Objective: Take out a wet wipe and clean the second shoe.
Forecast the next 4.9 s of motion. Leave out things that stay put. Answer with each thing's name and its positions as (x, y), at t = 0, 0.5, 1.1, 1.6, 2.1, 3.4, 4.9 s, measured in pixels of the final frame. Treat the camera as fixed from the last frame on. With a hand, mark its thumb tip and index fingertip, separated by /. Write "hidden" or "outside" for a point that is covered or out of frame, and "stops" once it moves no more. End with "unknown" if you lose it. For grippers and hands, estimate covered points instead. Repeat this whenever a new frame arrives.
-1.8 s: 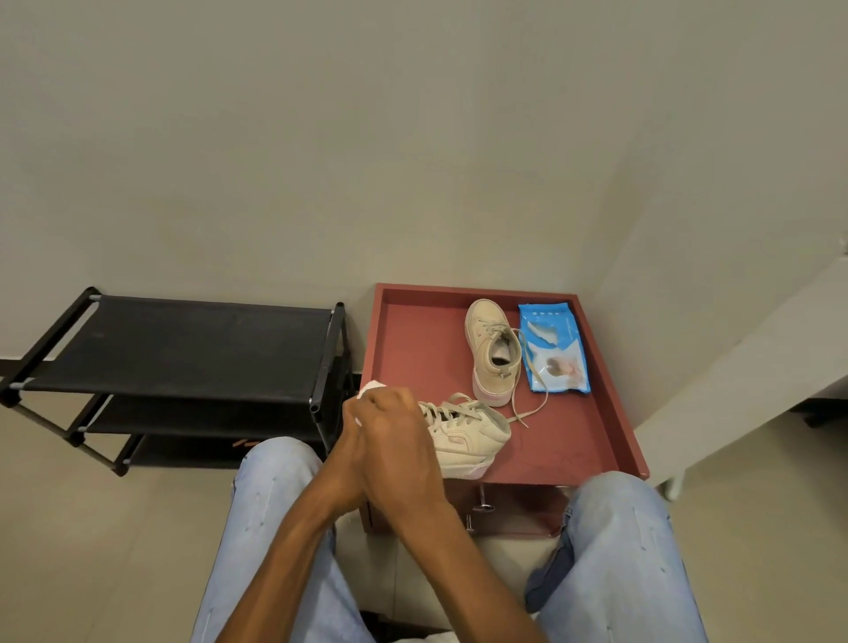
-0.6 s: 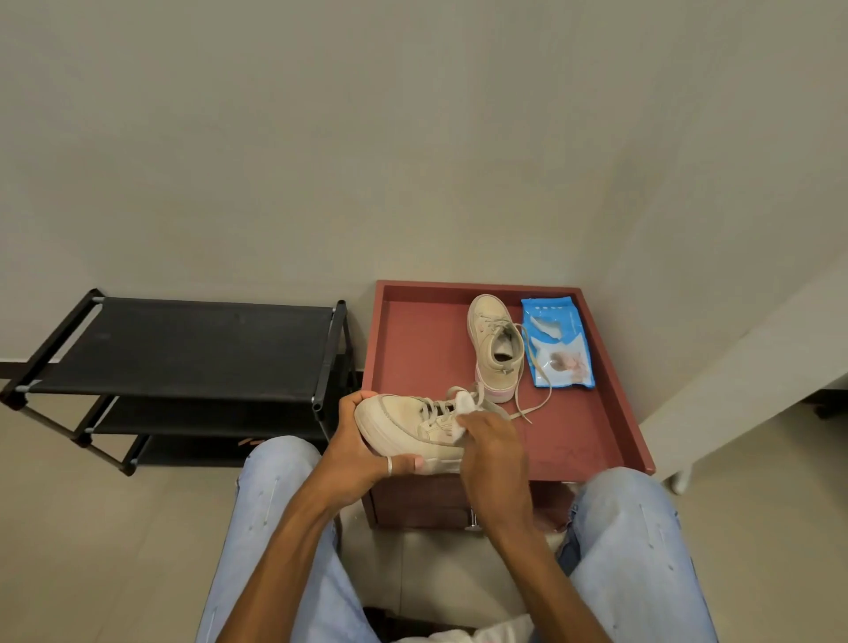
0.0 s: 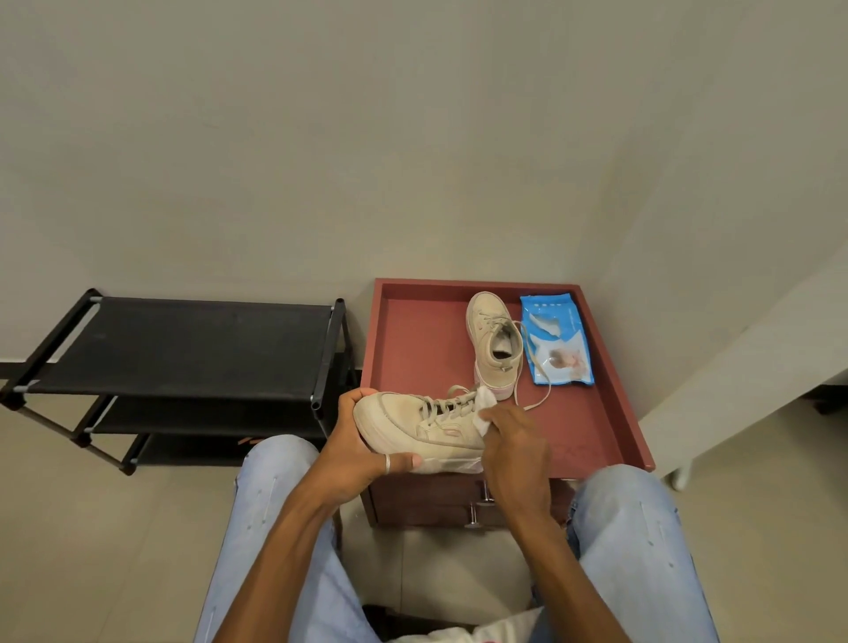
cream lace-up sneaker: (427, 427) (427, 426) (415, 427) (426, 426) (426, 426) (423, 420) (433, 408)
white wet wipe: (484, 404) (469, 416) (428, 415) (450, 411) (475, 416) (475, 415) (409, 419)
left hand: (417, 465)/(380, 396) (416, 465)/(381, 395) (419, 468)/(381, 394) (416, 462)/(379, 394) (415, 460)/(380, 393) (416, 445)/(372, 393) (418, 460)/(378, 397)
right hand: (496, 436)/(481, 418) (482, 444)/(466, 431) (446, 446)/(427, 437) (465, 436)/(451, 420) (499, 446)/(481, 424) (490, 439)/(481, 420) (436, 443)/(414, 422)

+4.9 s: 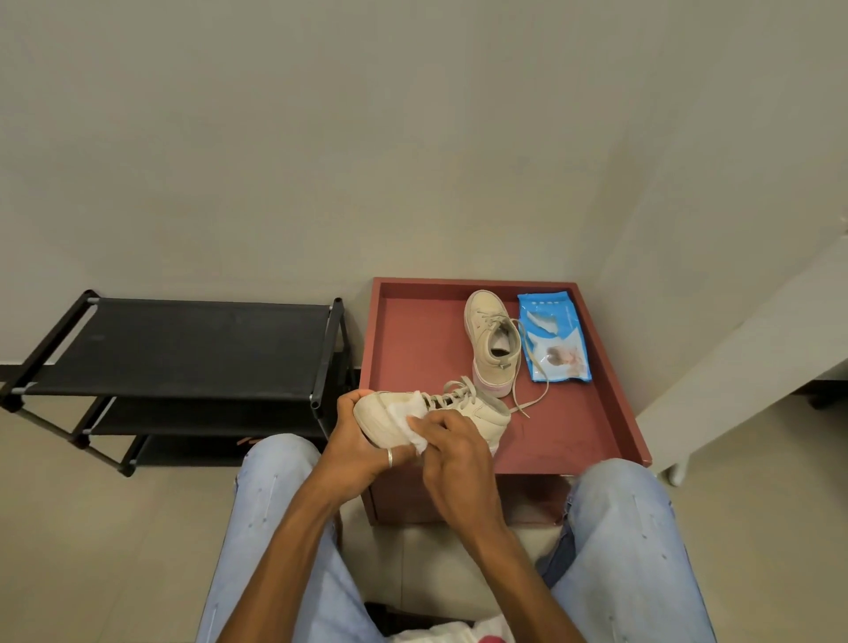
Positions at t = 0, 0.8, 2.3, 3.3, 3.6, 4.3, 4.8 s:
white wet wipe: (408, 416) (427, 424) (479, 415) (484, 404) (496, 409) (372, 405) (340, 389)
left hand: (417, 457)/(377, 395) (423, 451)/(375, 395) (398, 403)/(376, 400) (378, 406)/(371, 403) (380, 408)/(360, 405) (333, 382)/(381, 392) (312, 384)/(357, 402)
right hand: (435, 440)/(412, 420) (450, 443)/(429, 431) (486, 431)/(480, 415) (488, 420)/(483, 404) (494, 417)/(478, 417) (386, 429)/(374, 413) (329, 413)/(331, 423)

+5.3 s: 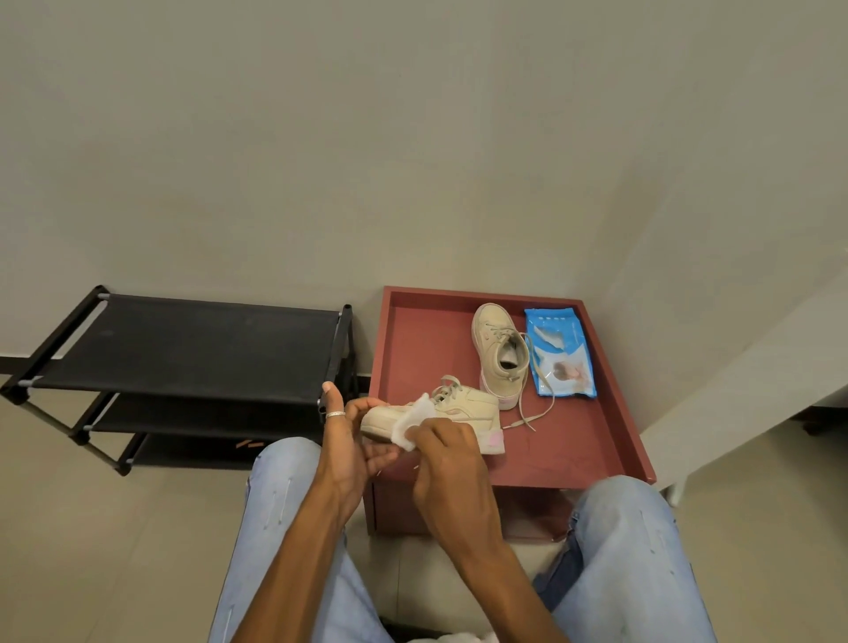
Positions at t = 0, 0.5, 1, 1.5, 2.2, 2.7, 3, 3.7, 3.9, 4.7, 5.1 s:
white wet wipe: (412, 419) (420, 425) (430, 427) (448, 427) (458, 427) (472, 429) (475, 425) (505, 420) (485, 420) (507, 434) (505, 439)
left hand: (332, 381)/(390, 406) (364, 381)/(393, 410) (417, 417)/(377, 396) (419, 416)/(370, 397) (412, 418)/(368, 399) (419, 407)/(369, 402) (438, 425)/(377, 395) (445, 416)/(385, 392) (439, 418)/(382, 392) (437, 418)/(385, 392) (441, 410)/(398, 391)
right hand: (426, 460)/(408, 436) (431, 456)/(419, 436) (437, 453)/(424, 434) (447, 453)/(437, 434) (464, 452)/(455, 436) (479, 443)/(471, 429) (477, 438)/(468, 424) (509, 444)/(499, 438) (483, 439)/(475, 434) (508, 444)/(499, 437) (507, 452)/(493, 438)

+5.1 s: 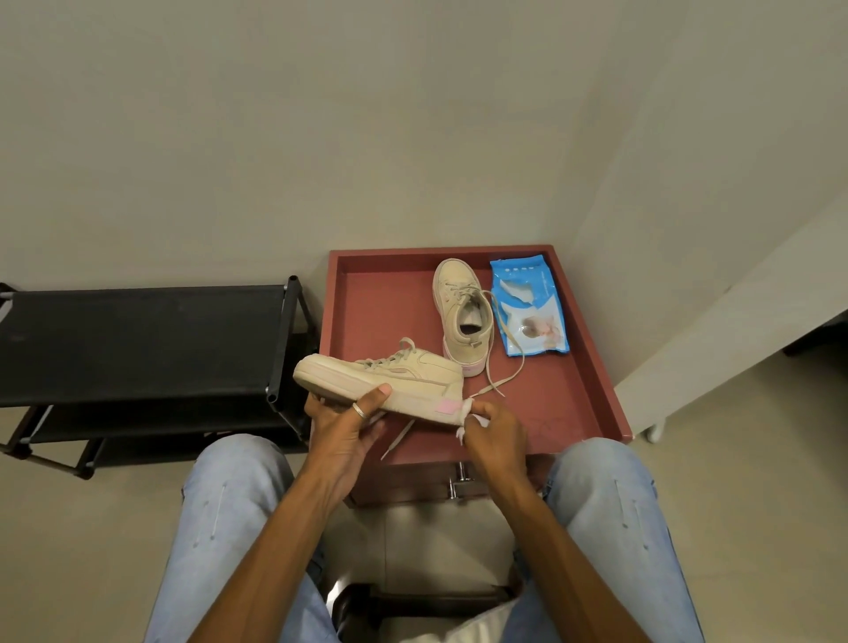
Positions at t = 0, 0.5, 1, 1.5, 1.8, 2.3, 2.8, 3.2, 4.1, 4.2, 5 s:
cream lace-up sneaker: (387, 384) (361, 368) (371, 378) (353, 375) (375, 382) (388, 401) (425, 433) (426, 431) (423, 431) (425, 432) (388, 397)
white wet wipe: (468, 414) (452, 407) (460, 392) (423, 419) (459, 409) (456, 406) (440, 411) (450, 346) (430, 324) (445, 319) (451, 428)
left hand: (390, 392)/(345, 374) (360, 365)/(353, 355) (351, 368)/(380, 359) (329, 365)/(367, 359) (352, 364)/(382, 358) (364, 375)/(418, 377) (390, 385)/(440, 396) (390, 380)/(436, 396) (379, 381)/(431, 394) (383, 380)/(434, 395) (331, 364)/(402, 371)
right hand: (471, 427)/(454, 414) (440, 404)/(445, 387) (457, 390)/(450, 374) (421, 435)/(411, 421) (448, 402)/(445, 390) (444, 408)/(444, 389) (435, 412)/(427, 403) (459, 343)/(451, 341) (455, 328)/(431, 313) (469, 322)/(444, 305) (440, 431)/(417, 433)

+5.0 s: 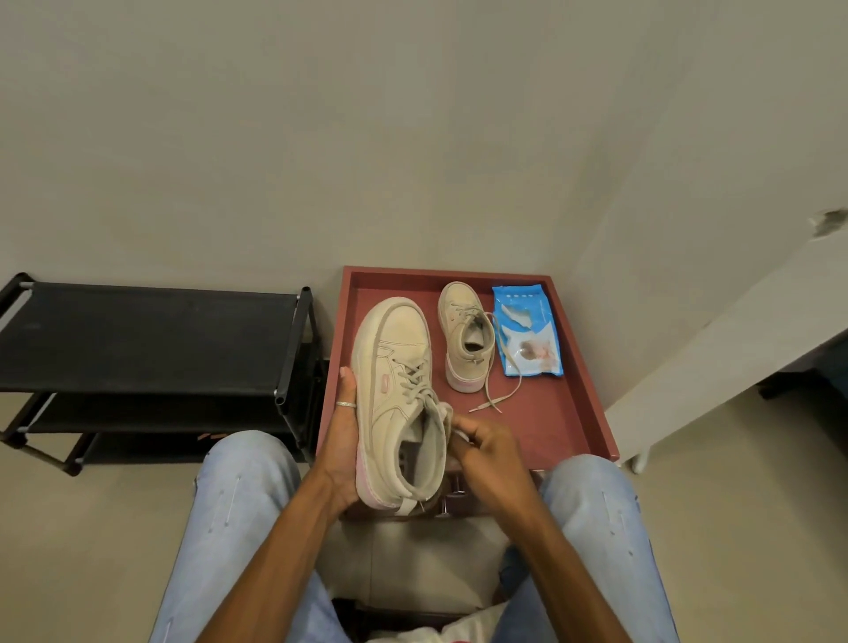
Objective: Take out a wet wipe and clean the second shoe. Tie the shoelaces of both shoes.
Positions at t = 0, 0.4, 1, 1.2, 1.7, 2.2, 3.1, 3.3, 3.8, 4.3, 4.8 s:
cream lace-up sneaker: (399, 400) (383, 393) (387, 396) (404, 403) (411, 411) (411, 376) (391, 368) (389, 356) (395, 352) stops
white wet wipe: (457, 432) (458, 427) (457, 443) (463, 451) hidden hidden (425, 370) (440, 354) (444, 395) (434, 392) (507, 321)
left hand: (350, 366)/(412, 378) (335, 368)/(397, 373) (338, 367)/(394, 375) (362, 370)/(413, 383) (372, 376)/(422, 394) (414, 372)/(395, 360) (380, 371)/(375, 372) (378, 363)/(375, 357) (385, 352)/(382, 347) stops
right hand: (447, 434)/(426, 434) (470, 439)/(456, 418) (424, 432)/(433, 424) (432, 445)/(434, 432) (440, 434)/(454, 439) (444, 377)/(451, 389) (430, 354)/(425, 372) (455, 351)/(449, 338) (483, 366)/(474, 360) (446, 404)/(442, 391) (508, 327)/(510, 318)

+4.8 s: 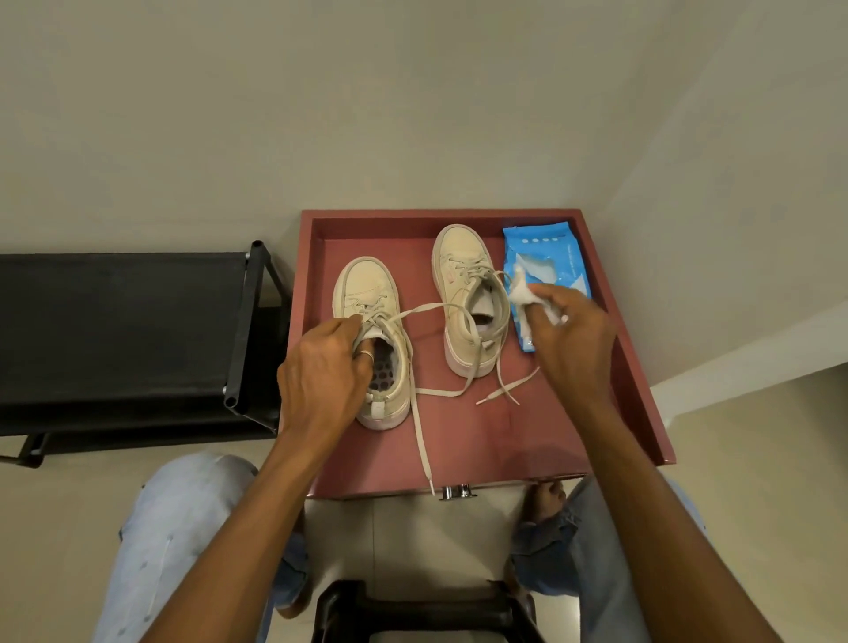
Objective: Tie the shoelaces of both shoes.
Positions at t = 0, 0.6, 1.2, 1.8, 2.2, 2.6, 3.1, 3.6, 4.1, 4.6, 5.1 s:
white wet wipe: (529, 292) (535, 258) (536, 272) (534, 268) (541, 271) stops
left hand: (358, 343)/(355, 334) (367, 326)/(364, 312) (368, 327)/(365, 309) (371, 330)/(363, 301) (383, 335)/(354, 300) (363, 377)/(344, 358) (371, 370)/(345, 335) (371, 325)/(354, 303) (353, 354)/(344, 352) (381, 327)/(379, 318) (353, 292)/(358, 287)
right hand: (530, 300)/(532, 286) (557, 268)/(544, 263) (552, 280)/(555, 278) (541, 259)/(557, 289) (553, 274)/(565, 272) (473, 336)/(474, 324) (408, 349)/(422, 358) (396, 312)/(408, 312) (402, 353)/(403, 343) (390, 312)/(396, 331) (402, 236)/(389, 264)

